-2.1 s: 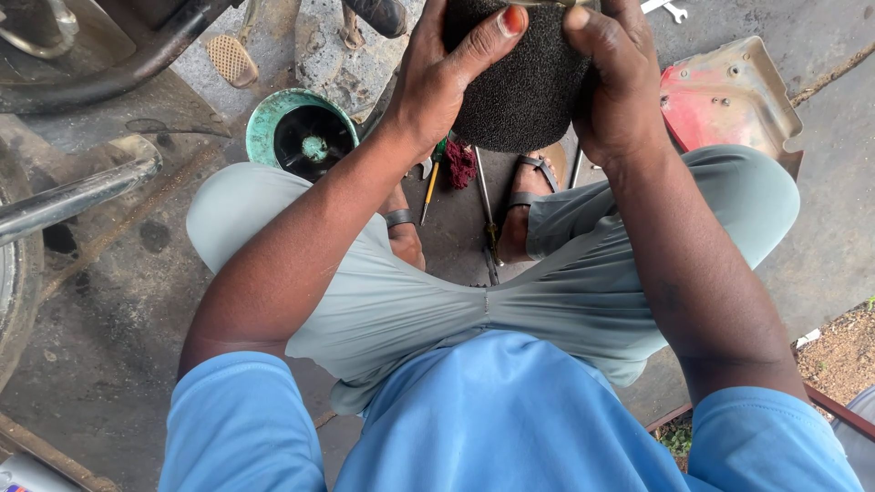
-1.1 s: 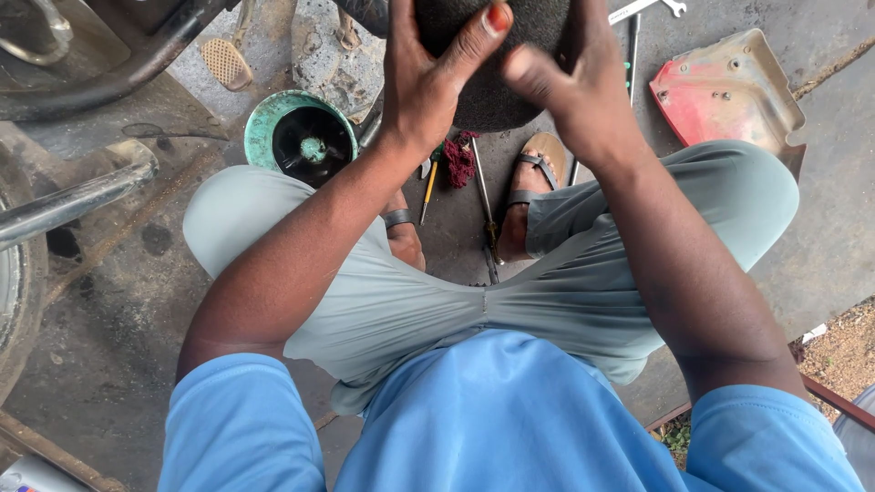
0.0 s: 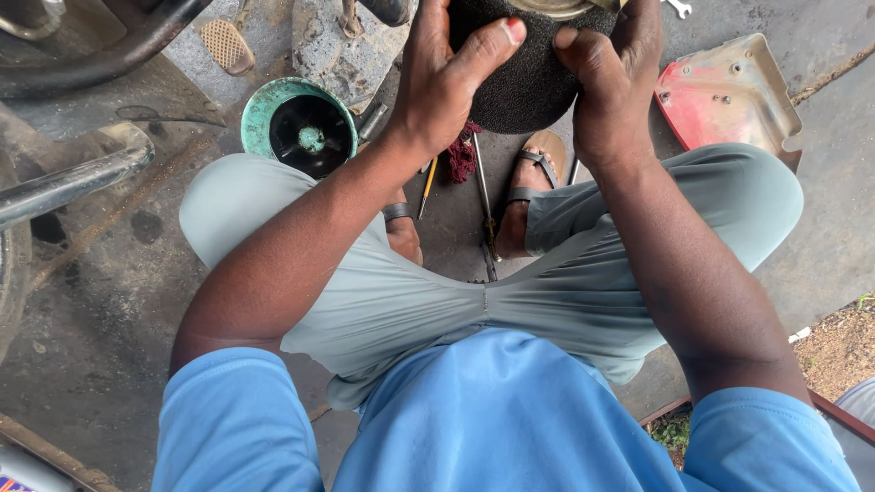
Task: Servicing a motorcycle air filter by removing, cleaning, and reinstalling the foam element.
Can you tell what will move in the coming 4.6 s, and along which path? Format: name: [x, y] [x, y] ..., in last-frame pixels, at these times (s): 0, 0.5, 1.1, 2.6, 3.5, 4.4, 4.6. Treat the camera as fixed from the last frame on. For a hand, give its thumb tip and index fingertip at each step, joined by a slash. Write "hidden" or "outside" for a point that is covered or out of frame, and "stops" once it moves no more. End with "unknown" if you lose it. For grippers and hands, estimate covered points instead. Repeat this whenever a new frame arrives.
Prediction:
black foam air filter with metal end caps: [526, 57] [524, 54] [518, 57] [540, 46] [530, 59] [539, 63] [535, 65]
left hand: [507, 42]/outside [501, 40]/[488, 1] [506, 37]/outside [471, 0]/outside [529, 58]/outside [500, 48]/[503, 12] [499, 31]/[507, 5]
right hand: [571, 43]/outside [559, 54]/outside [583, 28]/outside [523, 73]/outside [561, 55]/outside [555, 85]/outside [552, 75]/outside

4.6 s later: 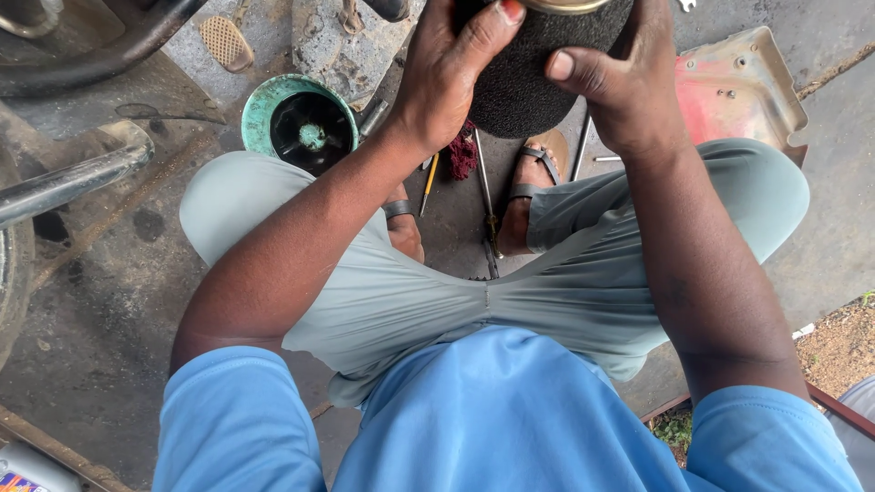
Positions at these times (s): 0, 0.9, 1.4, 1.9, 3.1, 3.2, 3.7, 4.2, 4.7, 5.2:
black foam air filter with metal end caps: [536, 59] [544, 57] [540, 59] [543, 60] [582, 87] [580, 87] [578, 85] [594, 86] [526, 36] [527, 32]
left hand: [499, 24]/outside [491, 11]/[505, 6] [491, 16]/[499, 23] [511, 26]/[516, 24] [567, 143]/[560, 23] [560, 146]/[555, 28] [537, 152]/[543, 50] [464, 0]/outside outside [501, 29]/outside
right hand: [552, 68]/outside [564, 72]/outside [567, 64]/outside [574, 61]/outside [685, 62]/[620, 19] [680, 63]/[614, 17] [662, 77]/[598, 26] [676, 69]/[611, 12] [647, 14]/outside [528, 68]/outside

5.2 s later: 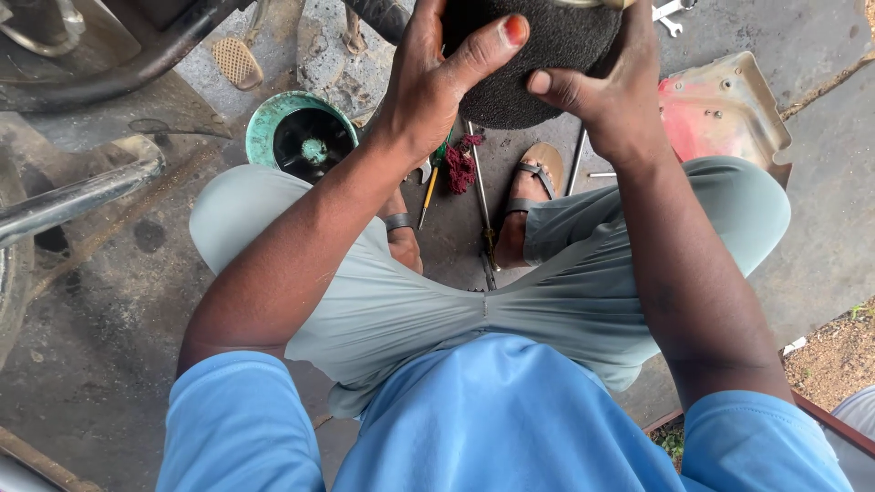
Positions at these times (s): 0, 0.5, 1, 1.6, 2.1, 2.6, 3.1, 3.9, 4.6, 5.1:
black foam air filter with metal end caps: [528, 52] [528, 49] [541, 49] [545, 23] outside outside outside outside outside outside
left hand: [504, 48]/outside [505, 62]/outside [470, 34]/[489, 4] outside outside outside [531, 83]/outside [533, 134]/outside outside [465, 63]/outside
right hand: [529, 84]/outside [512, 114]/outside [522, 100]/outside [518, 132]/outside [549, 85]/outside outside outside outside/[543, 7] [586, 83]/outside [664, 94]/outside

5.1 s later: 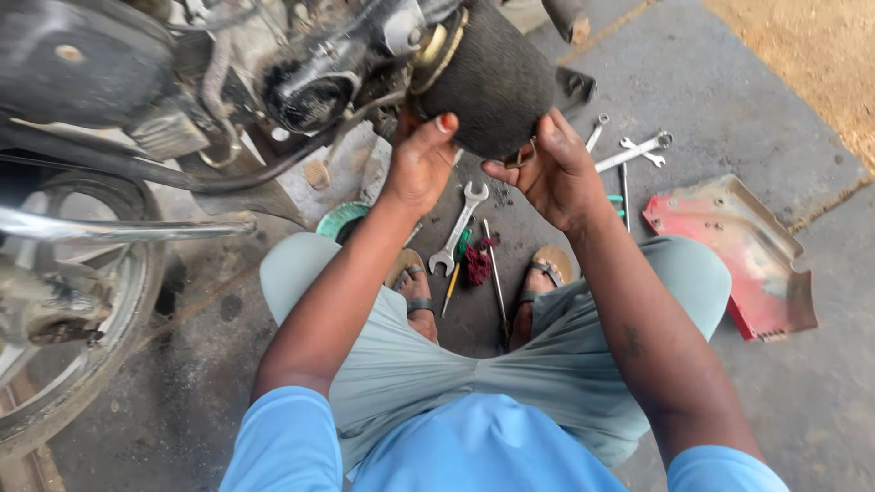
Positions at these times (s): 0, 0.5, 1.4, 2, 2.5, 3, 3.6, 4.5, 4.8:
black foam air filter with metal end caps: [487, 82] [415, 119] [224, 181] [298, 112] [271, 73] [266, 112] [304, 157] outside outside
maroon rag: [477, 262] [477, 262] [477, 262] [477, 262] [485, 211] [657, 116] [634, 156] [587, 240] [587, 240]
left hand: [445, 120]/[441, 77] [364, 140]/[402, 111] [244, 112]/[293, 91] [193, 133]/[250, 77] [184, 113]/[230, 57] [206, 135]/[230, 86] [253, 203]/[269, 139] outside outside
right hand: [545, 121]/[514, 91] [560, 138]/[558, 118] [474, 374]/[473, 377] [470, 341]/[477, 349] [480, 213]/[480, 207] [654, 85]/[667, 88] [626, 178]/[626, 163] outside outside

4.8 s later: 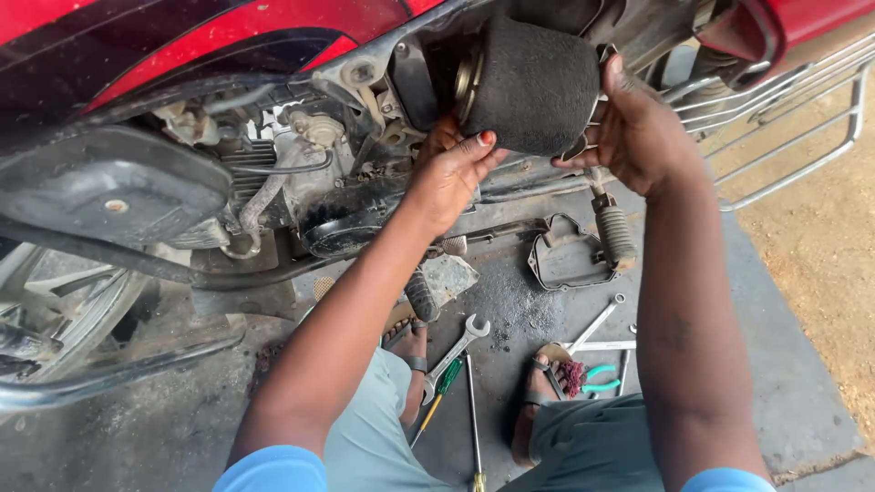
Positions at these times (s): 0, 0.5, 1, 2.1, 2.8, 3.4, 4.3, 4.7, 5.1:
black foam air filter with metal end caps: [530, 89] [518, 64] [510, 71] [503, 86] [508, 82] [512, 68] [495, 101] hidden hidden
left hand: [485, 138]/[477, 118] [472, 152]/[463, 141] [479, 155]/[468, 133] [503, 190]/[483, 114] [411, 146]/[459, 65] [449, 113]/[460, 59] [469, 114]/[486, 85] [502, 202]/[494, 151] [458, 211]/[445, 185]
right hand: [617, 58]/[566, 71] [600, 27]/[582, 24] [547, 86]/[564, 51] [579, 76]/[579, 84] [577, 103]/[611, 54] [571, 91]/[603, 41] [576, 126]/[573, 110] unknown

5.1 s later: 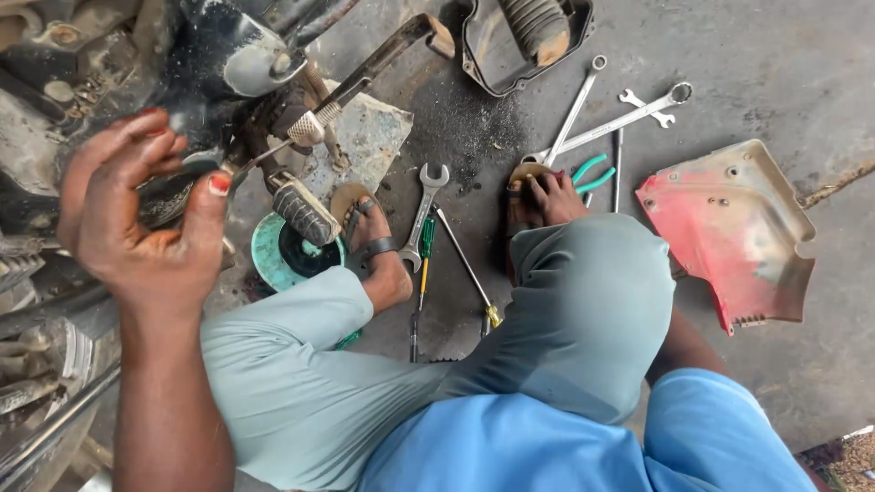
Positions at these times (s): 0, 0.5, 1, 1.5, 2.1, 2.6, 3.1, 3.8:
maroon rag: hidden hidden hidden [555, 18] hidden outside outside outside
black plastic air box cover: [520, 45] [520, 45] [513, 13] outside outside [32, 184] [60, 184] outside
left hand: [220, 170]/[164, 144] [217, 157]/[168, 136] [235, 146]/[199, 117] [203, 182]/[148, 163] [333, 214]/[193, 125] [157, 81]/[117, 40] [118, 93]/[99, 49] [114, 106]/[76, 52]
right hand: [538, 212]/[532, 176] [549, 97]/[559, 81] [568, 63]/[579, 42] outside [305, 10]/[298, 44] [298, 33]/outside [310, 49]/[303, 39] [301, 59]/[268, 41]

